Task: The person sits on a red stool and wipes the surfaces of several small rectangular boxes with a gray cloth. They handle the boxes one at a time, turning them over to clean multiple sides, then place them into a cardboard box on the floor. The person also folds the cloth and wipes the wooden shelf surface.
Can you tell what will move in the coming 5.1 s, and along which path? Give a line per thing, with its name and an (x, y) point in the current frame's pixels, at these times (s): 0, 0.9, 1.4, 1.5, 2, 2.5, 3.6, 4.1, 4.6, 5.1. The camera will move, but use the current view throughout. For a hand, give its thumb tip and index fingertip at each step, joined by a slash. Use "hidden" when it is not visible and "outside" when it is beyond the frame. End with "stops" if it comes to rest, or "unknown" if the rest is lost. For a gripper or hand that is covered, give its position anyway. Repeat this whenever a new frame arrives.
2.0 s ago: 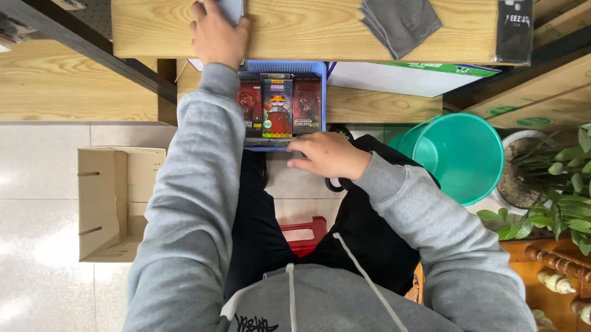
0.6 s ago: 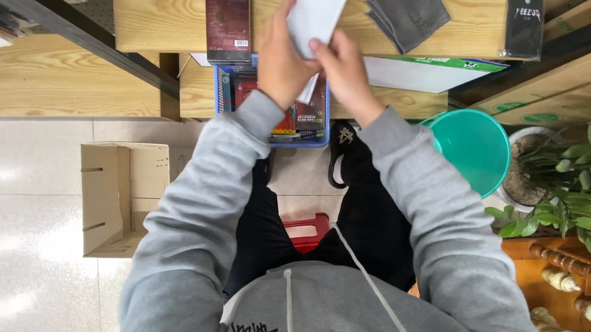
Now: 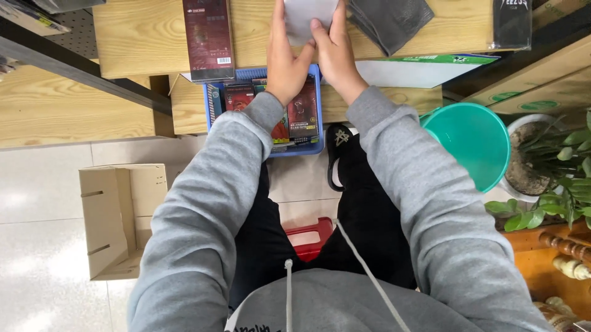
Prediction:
stack of white sleeved screen protectors: (309, 17) (301, 51) (309, 74) (312, 84) (311, 95) (311, 91) (311, 86) (313, 79) (319, 73) (304, 93)
left hand: (311, 40)/outside (288, 34)/(279, 18) (306, 99)/(335, 70) (306, 109)/(337, 78) (316, 118)/(321, 105) (299, 115)/(316, 102) (277, 100)/(288, 108) (278, 86)/(291, 98) (255, 91)/(268, 58) (303, 105)/(298, 81)
right hand: (316, 19)/outside (307, 60)/(307, 46) (314, 104)/(311, 117) (317, 118)/(315, 135) (316, 131)/(312, 156) (320, 125)/(309, 154) (327, 119)/(309, 145) (332, 117)/(313, 140) (331, 116)/(320, 139) (303, 131)/(313, 110)

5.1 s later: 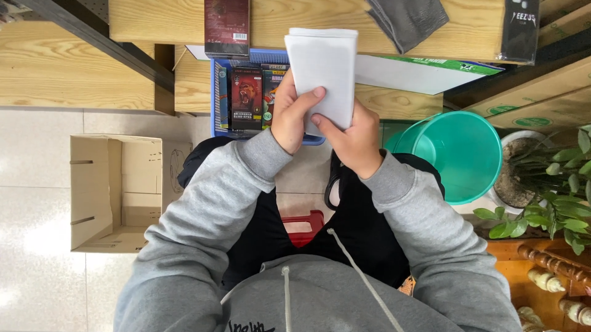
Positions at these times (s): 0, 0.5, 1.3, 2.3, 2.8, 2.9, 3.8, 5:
stack of white sleeved screen protectors: (322, 78) (335, 90) (351, 70) (378, 102) (414, 151) (395, 158) (382, 126) (350, 120)
dark red tempered glass box: (227, 20) (227, 20) (234, 26) (324, 113) (315, 107) (318, 109) stops
left hand: (321, 90)/(317, 65) (353, 126)/(319, 55) (261, 36)/(211, 5) (323, 128)/(318, 90) (295, 122)/(303, 116) (294, 130)/(307, 122) (296, 129)/(299, 120) (306, 127)/(305, 106)
right hand: (316, 117)/(328, 96) (322, 100)/(327, 84) (336, 100)/(344, 108) (344, 134)/(344, 121) (363, 155)/(362, 131) (343, 160)/(336, 137) (339, 128)/(345, 114) (329, 124)/(336, 116)

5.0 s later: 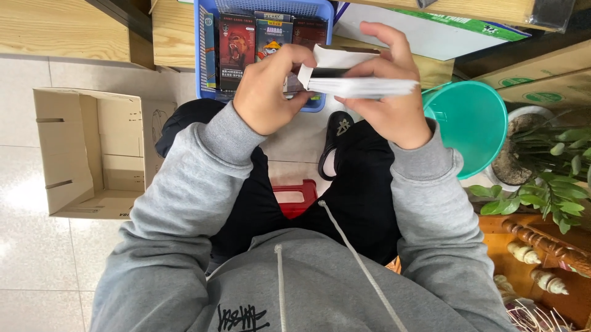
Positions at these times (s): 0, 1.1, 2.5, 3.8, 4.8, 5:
stack of white sleeved screen protectors: (360, 87) (332, 64) hidden hidden hidden hidden
dark red tempered glass box: (331, 69) (325, 110) (332, 122) (332, 63) (321, 86) (320, 87)
gray cloth: (427, 3) (427, 3) (427, 3) (427, 3) outside outside
left hand: (308, 93)/(309, 67) (320, 92)/(303, 62) (329, 104)/(321, 69) (331, 104)/(317, 36) (337, 118)/(319, 32) (336, 117)/(318, 32)
right hand: (336, 91)/(344, 81) (357, 87)/(362, 65) (368, 87)/(357, 80) (329, 59)/(350, 59) outside/(420, 9) (426, 7)/(426, 8)

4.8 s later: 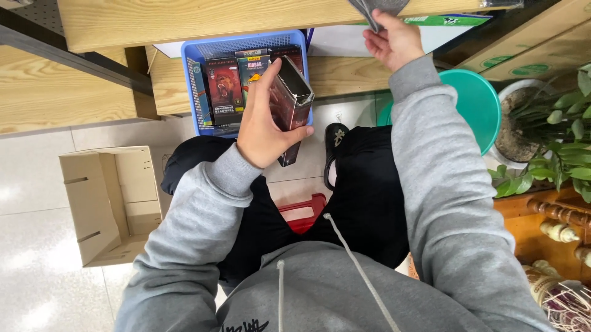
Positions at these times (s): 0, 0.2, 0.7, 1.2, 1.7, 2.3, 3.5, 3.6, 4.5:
dark red tempered glass box: (290, 106) (290, 107) (289, 91) (283, 144) (295, 113) (302, 140) (285, 106) (270, 106) (286, 142)
gray cloth: (379, 8) outside (348, 51) (296, 100) (342, 89) (312, 84) (334, 96) (331, 94) (291, 74)
left hand: (312, 132)/(277, 62) (311, 130)/(275, 62) (313, 131)/(265, 57) (313, 152)/(295, 98) (314, 154)/(284, 77) (317, 173)/(301, 95) (296, 154)/(272, 69) (272, 132)/(258, 53) (276, 108)/(290, 77)
right hand: (374, 10)/(377, 20) (379, 17)/(380, 18) (391, 44)/(376, 21) (327, 165)/(301, 130) (367, 70)/(345, 65) (342, 124)/(314, 99) (361, 66)/(327, 67) (363, 78)/(326, 62) (288, 133)/(284, 82)

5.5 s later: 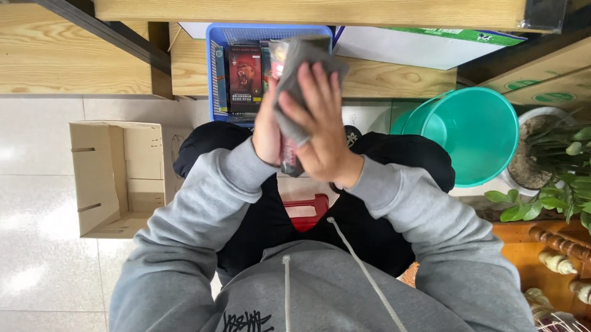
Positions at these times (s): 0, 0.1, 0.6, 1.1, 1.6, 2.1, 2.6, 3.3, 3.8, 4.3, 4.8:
dark red tempered glass box: (289, 134) (298, 133) (327, 135) (273, 81) (294, 111) (314, 107) (281, 67) (324, 138) (276, 86) (303, 142) (316, 132)
gray cloth: (309, 83) (319, 68) (341, 56) (307, 129) (308, 92) (361, 66) (290, 114) (340, 78) (296, 132) (318, 75) (338, 89)
left hand: (274, 78)/(298, 64) (288, 89)/(309, 65) (329, 122)/(336, 77) (253, 65)/(234, 40) (287, 82)/(269, 45) (314, 94)/(273, 48) (234, 55)/(271, 47) (322, 115)/(342, 95) (251, 65)/(268, 53) (295, 101)/(300, 67) (324, 159)/(314, 84)
right hand: (300, 137)/(279, 94) (305, 127)/(297, 77) (374, 58)/(339, 35) (325, 178)/(297, 139) (318, 141)/(301, 106) (387, 59)/(355, 65) (274, 176)/(255, 131) (357, 82)/(335, 49) (321, 207)/(282, 157) (332, 120)/(315, 80) (372, 122)/(330, 99)

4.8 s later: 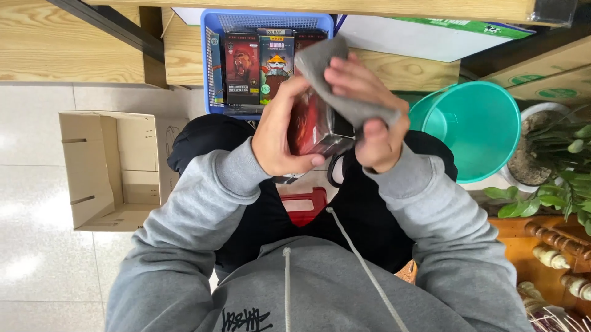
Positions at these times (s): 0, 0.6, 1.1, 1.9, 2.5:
dark red tempered glass box: (316, 129) (290, 107) (242, 51) (260, 69) (246, 66)
gray cloth: (340, 85) (354, 82) (334, 103) (346, 106) (341, 102)
left hand: (324, 158)/(315, 78) (278, 95)/(278, 66) (225, 58)/(213, 39) (265, 103)/(210, 60) (272, 94)/(222, 51)
right hand: (376, 122)/(331, 95) (382, 51)/(357, 70) (362, 107)/(336, 60) (380, 85)/(350, 46) (378, 78)/(346, 56)

